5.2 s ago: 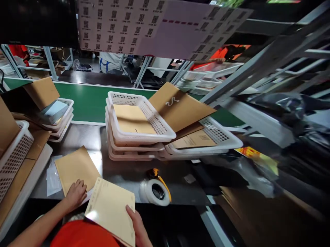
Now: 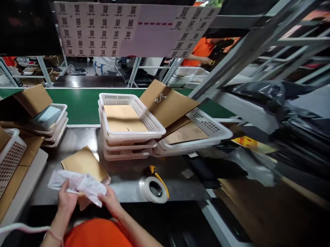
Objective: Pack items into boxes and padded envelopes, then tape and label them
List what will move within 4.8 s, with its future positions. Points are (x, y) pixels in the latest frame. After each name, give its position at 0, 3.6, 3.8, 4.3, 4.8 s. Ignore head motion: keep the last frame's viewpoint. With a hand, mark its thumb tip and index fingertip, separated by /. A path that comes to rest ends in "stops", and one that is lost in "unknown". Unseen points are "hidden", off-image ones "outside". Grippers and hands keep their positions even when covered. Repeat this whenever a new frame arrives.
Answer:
brown padded envelope: (85, 169) (84, 177) (84, 176) (80, 177) (81, 180)
left hand: (74, 180)/(77, 179) (87, 199)/(89, 200) (86, 198)/(88, 198) (82, 209)/(87, 198) (76, 210)/(77, 212)

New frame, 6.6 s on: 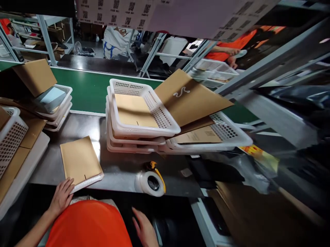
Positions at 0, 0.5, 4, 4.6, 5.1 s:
brown padded envelope: (81, 163) (81, 163) (74, 161) stops
white shipping label: hidden hidden (64, 177) (82, 178) (81, 173)
left hand: (69, 191)/(75, 186) (70, 191)/(74, 191) (59, 176)/(61, 178) (79, 161)/(79, 160) (83, 168)/(84, 169)

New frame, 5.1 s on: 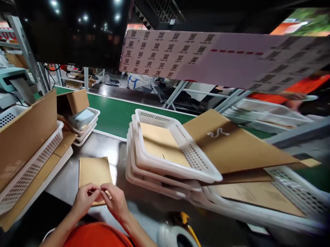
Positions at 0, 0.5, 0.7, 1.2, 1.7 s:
white shipping label: (98, 196) (97, 212) (101, 217) (99, 230) (98, 236)
left hand: (101, 190)/(101, 193) (99, 197)/(99, 201) (99, 202)/(99, 205) (104, 217)/(96, 220) (99, 224)/(98, 229)
right hand: (102, 191)/(99, 191) (101, 199)/(96, 198) (101, 203)/(97, 204) (102, 224)/(100, 224) (102, 236)/(100, 235)

